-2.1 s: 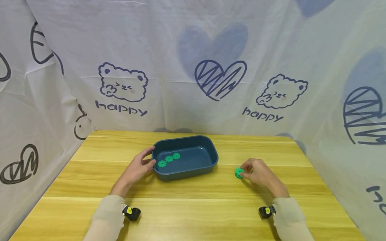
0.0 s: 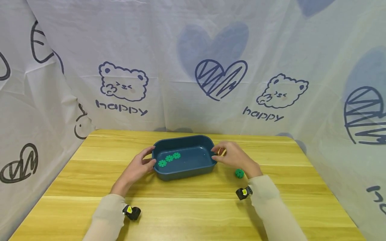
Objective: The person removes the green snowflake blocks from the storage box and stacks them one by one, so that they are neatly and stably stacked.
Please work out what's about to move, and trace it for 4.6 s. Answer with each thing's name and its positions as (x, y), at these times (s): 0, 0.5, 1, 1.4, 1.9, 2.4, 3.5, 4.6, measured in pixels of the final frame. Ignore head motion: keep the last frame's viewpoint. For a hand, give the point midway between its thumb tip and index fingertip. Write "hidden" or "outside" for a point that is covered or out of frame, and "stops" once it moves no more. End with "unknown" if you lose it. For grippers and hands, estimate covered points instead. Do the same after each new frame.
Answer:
green snowflake block: (177, 155) (177, 155) (177, 155) (177, 155) (178, 159) (180, 161) (197, 158) (222, 161)
right hand: (210, 153) (193, 154) (181, 155) (177, 155) (177, 156) (179, 159) (197, 157) (220, 161)

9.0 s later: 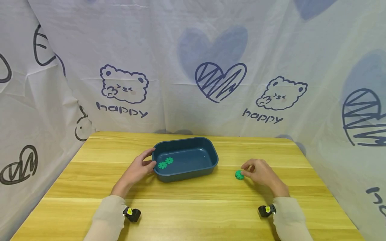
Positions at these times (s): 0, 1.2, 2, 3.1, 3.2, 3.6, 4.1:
right hand: (238, 169) (231, 163) (192, 156) (172, 159) stops

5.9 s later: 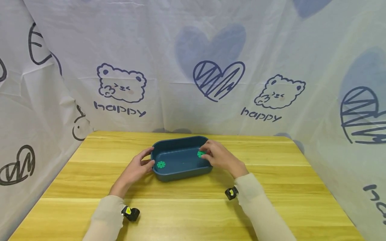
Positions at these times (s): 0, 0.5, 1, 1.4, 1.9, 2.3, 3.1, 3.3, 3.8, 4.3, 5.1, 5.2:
green snowflake block: (201, 154) (216, 156) (231, 163) (237, 167) (238, 171) stops
right hand: (199, 153) (213, 155) (227, 161) (233, 166) (235, 168) (235, 169) (234, 171) (235, 171) (233, 167) (213, 156) (181, 157) (177, 159)

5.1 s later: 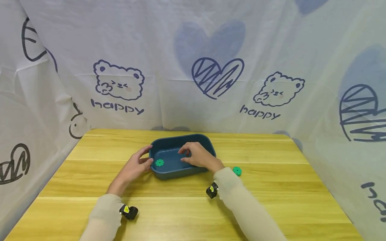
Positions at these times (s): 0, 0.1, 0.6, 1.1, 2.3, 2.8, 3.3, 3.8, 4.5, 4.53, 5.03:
green snowflake block: (159, 163) (159, 163) (159, 163) (160, 165) (172, 159) (190, 159) (212, 163) (228, 163) (238, 167) (238, 167) (238, 170)
right hand: (179, 155) (176, 157) (163, 160) (160, 161) (172, 158) (189, 159) (209, 162) (224, 163) (234, 166) stops

